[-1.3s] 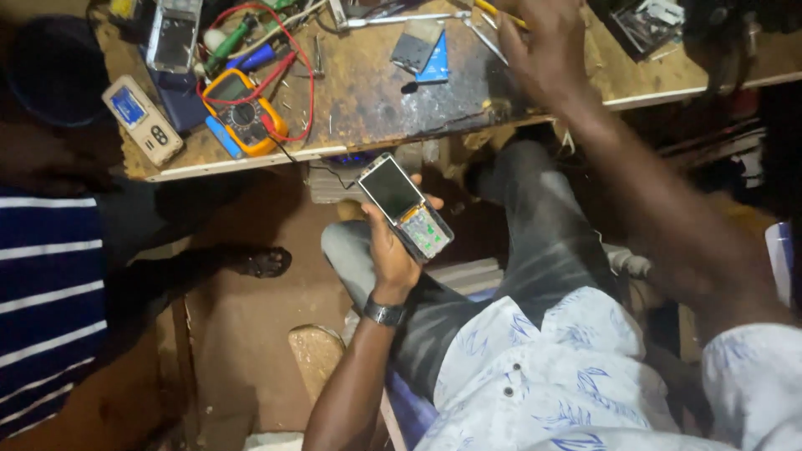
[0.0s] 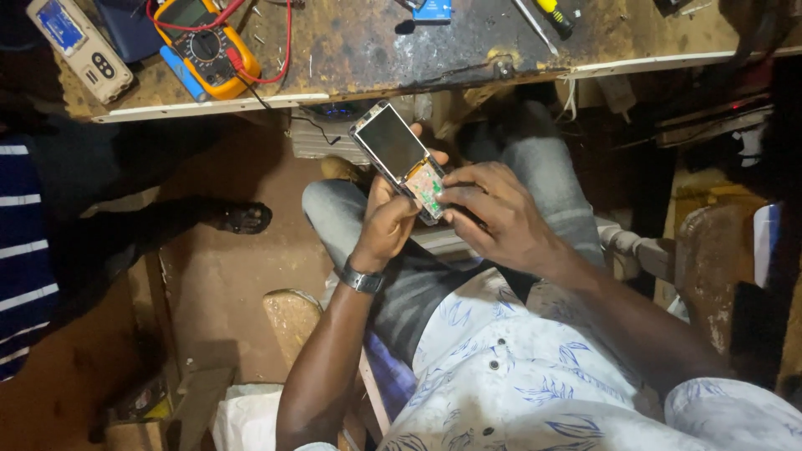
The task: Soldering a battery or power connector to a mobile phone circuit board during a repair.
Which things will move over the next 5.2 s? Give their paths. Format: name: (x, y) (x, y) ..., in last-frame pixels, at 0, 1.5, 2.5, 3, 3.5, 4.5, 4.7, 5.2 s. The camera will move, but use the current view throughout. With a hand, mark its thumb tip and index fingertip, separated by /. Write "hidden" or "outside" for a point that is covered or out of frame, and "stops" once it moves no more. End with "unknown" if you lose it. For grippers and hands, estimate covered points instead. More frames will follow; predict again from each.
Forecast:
phone circuit board with screen: (406, 163) (406, 157) (390, 152) (389, 151) (391, 151) (391, 152) (394, 151) (439, 73)
dark phone housing: (401, 168) (401, 162) (385, 159) (383, 158) (385, 158) (386, 159) (389, 158) (423, 88)
white perforated keypad plate: (426, 187) (450, 179) (457, 169) (466, 150) outside outside stops
left hand: (420, 206)/(417, 132) (431, 185)/(417, 126) (416, 179)/(397, 121) (414, 177)/(393, 120) (413, 172)/(395, 120) (413, 171)/(396, 119) (415, 170)/(399, 119) (447, 119)/(447, 79)
right hand: (441, 212)/(437, 196) (448, 190)/(460, 197) (461, 177)/(473, 177) (466, 152)/(477, 158) outside outside (457, 7)/outside (470, 126)/(471, 78)

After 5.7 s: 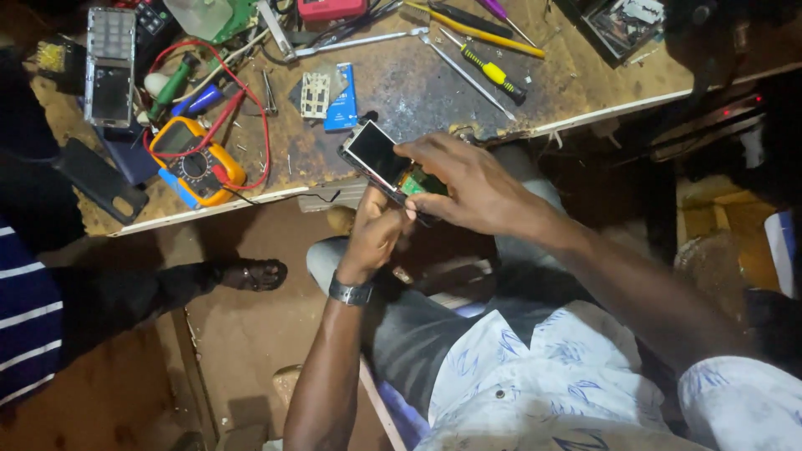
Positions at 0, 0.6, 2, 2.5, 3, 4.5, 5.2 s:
phone circuit board with screen: (392, 164) (384, 166) (391, 164) (397, 170) (410, 162) (444, 121) (435, 123)
dark phone housing: (383, 174) (376, 176) (385, 178) (387, 177) (394, 165) (412, 78) (408, 72)
left hand: (413, 217)/(408, 180) (406, 220)/(401, 181) (414, 205)/(379, 144) (410, 204)/(369, 139) (417, 201)/(373, 135) (396, 125)/(383, 59) (384, 122)/(384, 56)
right hand: (409, 200)/(397, 148) (406, 197)/(385, 150) (415, 194)/(393, 146) (420, 190)/(397, 145) (432, 184)/(404, 135) (452, 117)/(426, 91) (468, 96)/(446, 101)

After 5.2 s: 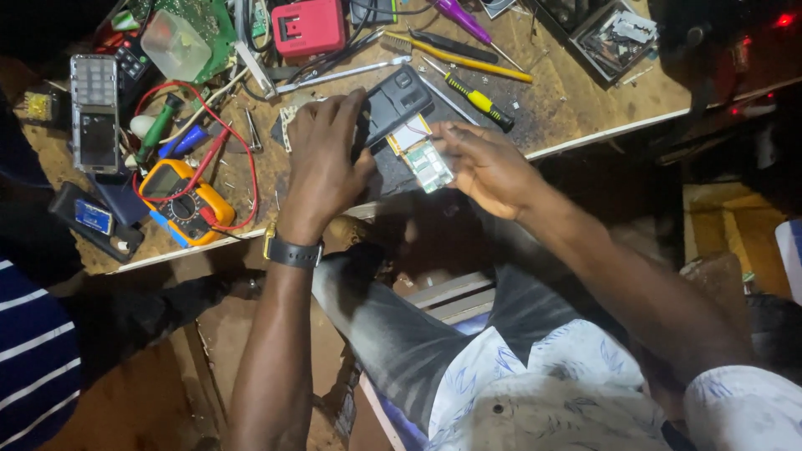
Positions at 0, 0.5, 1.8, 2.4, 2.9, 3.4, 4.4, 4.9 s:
phone circuit board with screen: (420, 153) (410, 153) (408, 159) (406, 163) (406, 163) (406, 163) (393, 160) (371, 163)
dark phone housing: (388, 108) (350, 130) stops
left hand: (367, 157)/(362, 93) (414, 204)/(414, 172) (410, 193)/(412, 181) (405, 198)/(403, 184) (407, 199)/(398, 181) (412, 201)/(404, 180) (409, 198)/(406, 182) (406, 207)/(404, 188)
right hand: (450, 129)/(430, 131) (446, 124)/(418, 133) (480, 147)/(465, 136) (454, 144)/(449, 138) (458, 139)/(456, 130) (437, 170)/(433, 161) (430, 151)/(426, 138) (412, 153)/(404, 139)

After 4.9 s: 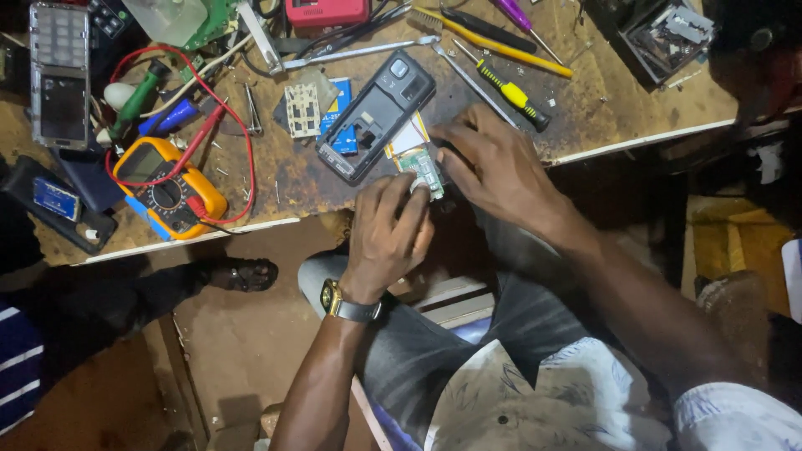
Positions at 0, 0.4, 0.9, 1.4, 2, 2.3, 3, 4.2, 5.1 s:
phone circuit board with screen: (415, 158) (442, 186) (442, 186) (442, 186) (442, 186) (442, 186) (442, 186) (392, 161) (403, 199)
black metal soldering iron stand: hidden hidden hidden hidden (720, 79) (702, 82) (667, 101) (453, 136) (420, 154)
yellow and black screwdriver: (513, 94) (513, 94) (513, 94) (513, 94) (556, 35) (544, 31) (542, 16) stops
metal spudger: (474, 85) (474, 85) (474, 85) (474, 85) (547, 64) (533, 57) (521, 23) stops
yellow-handled brush: (500, 48) (500, 48) (500, 48) (500, 48) (559, 23) (540, 16) (549, 3) stops
left hand: (430, 208)/(428, 186) (432, 201)/(409, 167) (417, 206)/(405, 190) (435, 214)/(430, 201) (512, 36)/(524, 22) (511, 57)/(511, 27) (494, 33)/(500, 22) (411, 196)/(429, 199) (408, 200)/(425, 199)
right hand: (444, 147)/(434, 131) (483, 142)/(474, 122) (600, 21)/outside outside (693, 105)/(791, 31) (689, 122)/(771, 55) (655, 141)/(728, 75) (494, 167)/(466, 94) (468, 182)/(427, 117)

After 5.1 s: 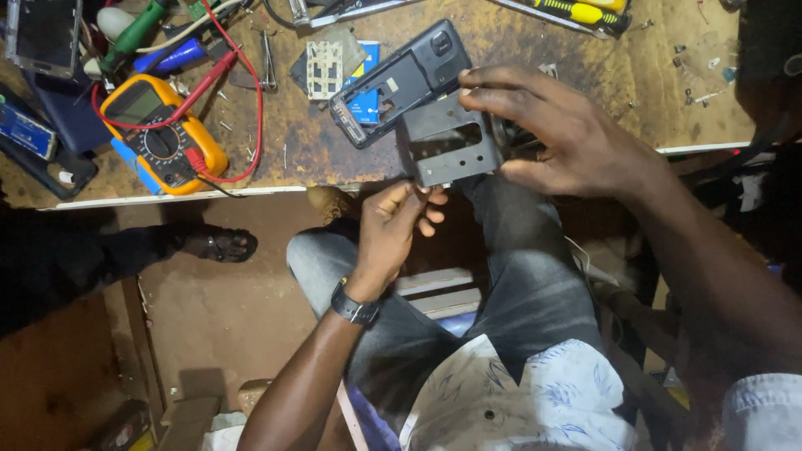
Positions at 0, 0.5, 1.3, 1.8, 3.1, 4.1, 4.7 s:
phone circuit board with screen: (432, 185) (434, 187) (438, 185) (432, 141) stops
black metal soldering iron stand: (451, 140) (450, 140) (460, 133) (510, 118) (594, 51) stops
left hand: (425, 188)/(441, 189) (426, 188)/(441, 189) (426, 190)/(442, 193) (428, 189)/(444, 189) (440, 200)/(435, 166) stops
right hand: (503, 175)/(468, 100) (499, 174)/(467, 102) (500, 157)/(473, 94) (559, 147)/(537, 74) (494, 205)/(485, 175) (471, 189)/(459, 168) (470, 187)/(460, 167)

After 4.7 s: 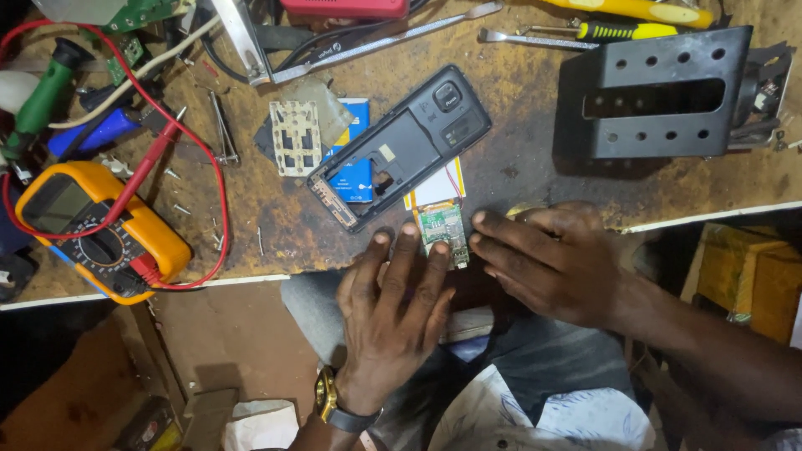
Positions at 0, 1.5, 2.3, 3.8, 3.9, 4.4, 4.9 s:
left hand: (450, 288)/(443, 248) (451, 287)/(441, 249) (453, 288)/(428, 243) stops

